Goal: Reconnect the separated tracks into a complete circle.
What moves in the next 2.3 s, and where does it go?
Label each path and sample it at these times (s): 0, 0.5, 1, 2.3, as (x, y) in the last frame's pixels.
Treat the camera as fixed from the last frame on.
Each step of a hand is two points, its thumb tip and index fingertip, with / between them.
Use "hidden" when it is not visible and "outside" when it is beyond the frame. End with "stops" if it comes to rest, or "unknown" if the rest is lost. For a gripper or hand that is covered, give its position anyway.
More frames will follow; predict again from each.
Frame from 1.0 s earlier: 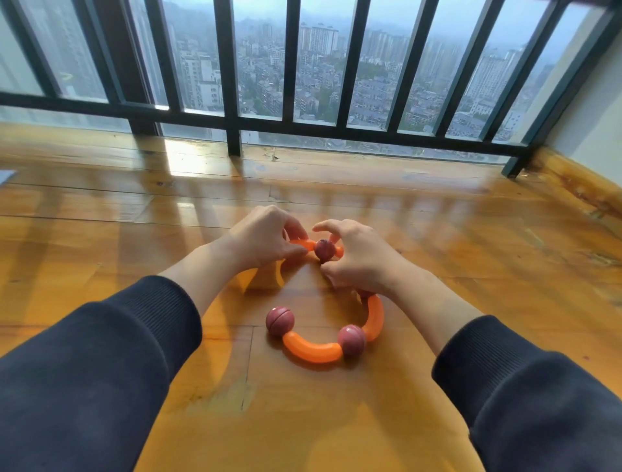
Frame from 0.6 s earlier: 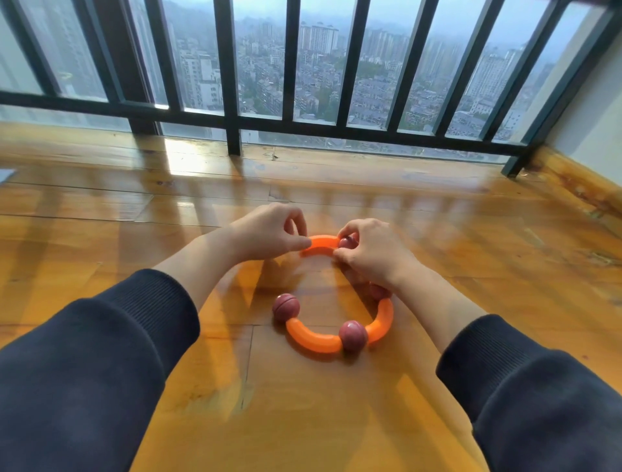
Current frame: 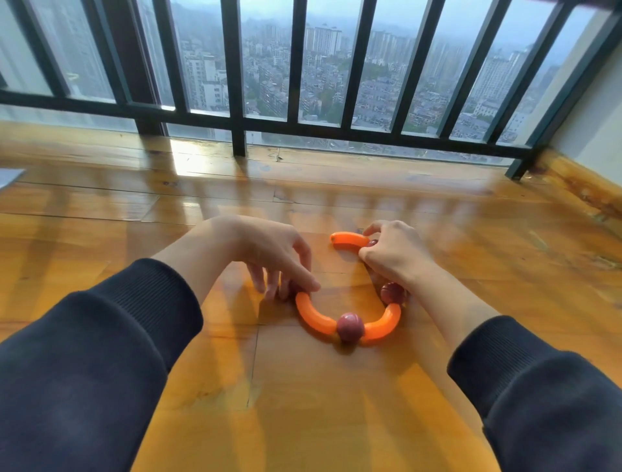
chain of orange curved tracks and maroon balls: (348, 290) (326, 278) (309, 278) (304, 280)
left hand: (319, 289)/(304, 280) (308, 244)/(312, 233) (309, 251)/(304, 235) (290, 256)/(295, 234)
right hand: (365, 250)/(363, 235) (356, 241)/(362, 254) (342, 255)/(343, 251) (315, 264)/(319, 239)

